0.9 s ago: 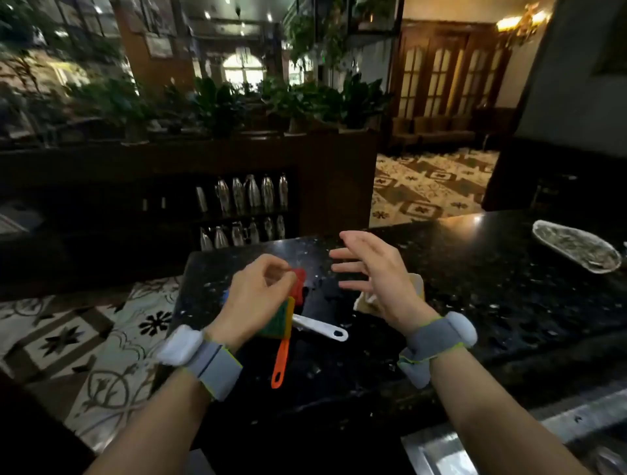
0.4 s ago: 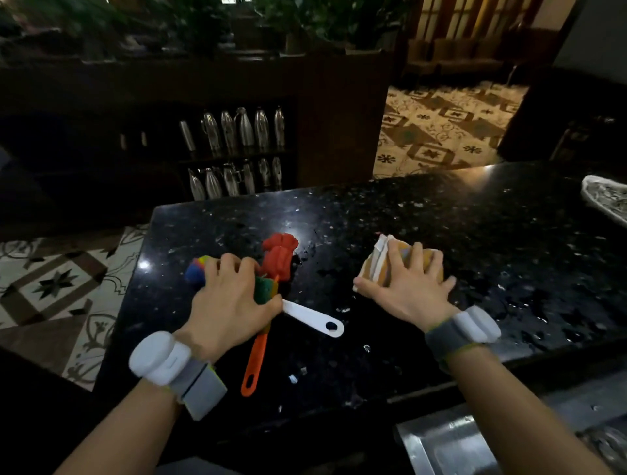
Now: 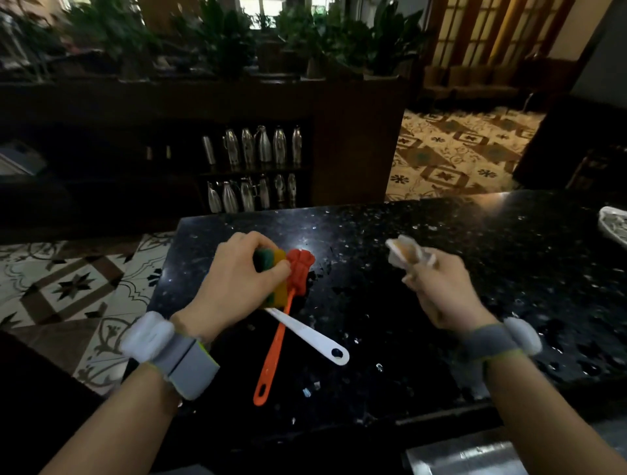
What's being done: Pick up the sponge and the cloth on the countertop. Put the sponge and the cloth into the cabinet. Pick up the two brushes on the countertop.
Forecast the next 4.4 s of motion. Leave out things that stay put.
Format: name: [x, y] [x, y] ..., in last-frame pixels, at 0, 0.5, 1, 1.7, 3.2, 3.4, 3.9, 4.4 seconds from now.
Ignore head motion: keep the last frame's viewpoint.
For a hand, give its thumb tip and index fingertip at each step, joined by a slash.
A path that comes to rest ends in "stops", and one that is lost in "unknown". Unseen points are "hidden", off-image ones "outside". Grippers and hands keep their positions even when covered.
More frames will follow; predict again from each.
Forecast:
green and yellow sponge: [273, 275] outside hidden hidden hidden hidden hidden hidden
orange checkered cloth: [410, 258] outside hidden hidden hidden hidden hidden hidden
multicolored brush with white handle: [279, 315] hidden hidden hidden hidden hidden hidden [266, 310]
left hand: [286, 261]/[277, 250] outside unknown
right hand: [413, 265]/[404, 246] outside unknown

